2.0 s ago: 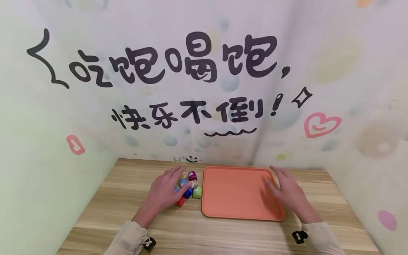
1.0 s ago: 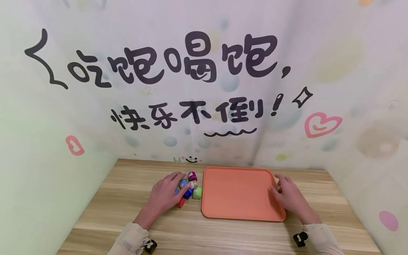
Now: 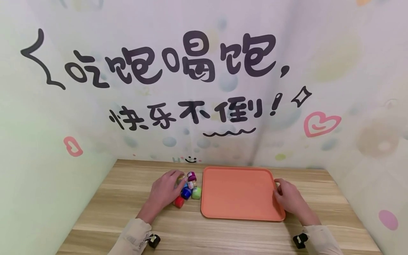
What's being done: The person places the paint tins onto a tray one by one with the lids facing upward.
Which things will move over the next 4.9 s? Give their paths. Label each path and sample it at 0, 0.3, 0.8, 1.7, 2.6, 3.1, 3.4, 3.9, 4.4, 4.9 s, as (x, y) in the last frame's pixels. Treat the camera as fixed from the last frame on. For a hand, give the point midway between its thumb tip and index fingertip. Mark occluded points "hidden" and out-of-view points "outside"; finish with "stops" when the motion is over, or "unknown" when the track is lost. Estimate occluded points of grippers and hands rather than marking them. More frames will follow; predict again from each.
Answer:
gold-lidded paint tin: (181, 178) (181, 178) (182, 176) (182, 175) (183, 172) (186, 172) (191, 171) (198, 171) (205, 171) (209, 171)
left hand: (185, 177) (185, 175) (186, 175) (187, 176) (187, 171) (193, 170) (197, 171) (204, 170) (209, 171) (214, 171)

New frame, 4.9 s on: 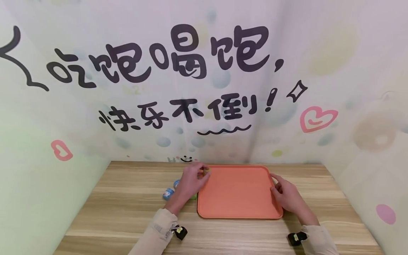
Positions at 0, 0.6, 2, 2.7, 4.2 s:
gold-lidded paint tin: (204, 171) (207, 171) (215, 169) (219, 169) (221, 168)
left hand: (209, 171) (213, 170) (218, 169) (222, 169) (223, 168)

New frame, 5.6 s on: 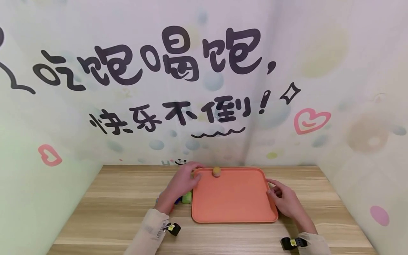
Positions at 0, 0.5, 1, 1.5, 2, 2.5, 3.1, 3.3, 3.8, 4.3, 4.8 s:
purple-lidded paint tin: (183, 180) (183, 180) (183, 180) (183, 180) (184, 181) (184, 178) (184, 176) (185, 174) (187, 171) (193, 172) (200, 171)
left hand: (202, 170) (191, 168) (185, 174) (181, 178) (183, 180) (185, 179) (186, 178) (186, 176) (189, 170) (194, 172) (202, 172)

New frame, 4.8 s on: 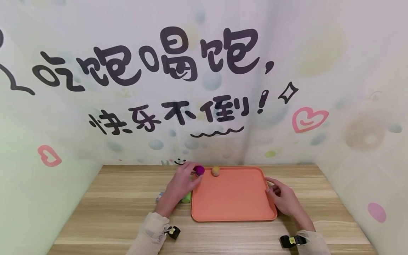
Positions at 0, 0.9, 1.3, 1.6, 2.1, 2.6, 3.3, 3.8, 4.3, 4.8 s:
purple-lidded paint tin: (199, 171) (208, 170) (214, 170) (216, 169) (220, 167) (223, 166) (223, 168) stops
left hand: (201, 171) (210, 171) (216, 171) (218, 169) (222, 168) stops

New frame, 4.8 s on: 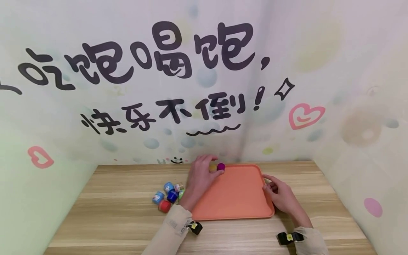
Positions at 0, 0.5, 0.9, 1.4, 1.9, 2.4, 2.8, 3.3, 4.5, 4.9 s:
left hand: (220, 165) (215, 170) (209, 174) (199, 177) (192, 181) (185, 182) (183, 184) (185, 186) (182, 183) (182, 180)

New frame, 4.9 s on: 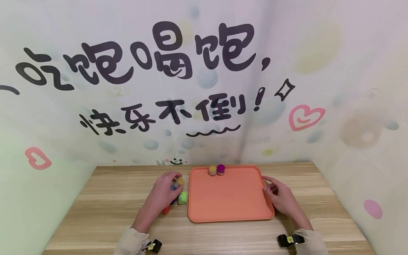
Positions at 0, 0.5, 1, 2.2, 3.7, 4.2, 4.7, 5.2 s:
gold-lidded paint tin: (180, 182) (184, 178) (189, 177) (211, 176) (225, 172) (226, 170) (229, 168) (229, 167)
left hand: (182, 181) (186, 177) (192, 177) (214, 175) (228, 171) (229, 170) stops

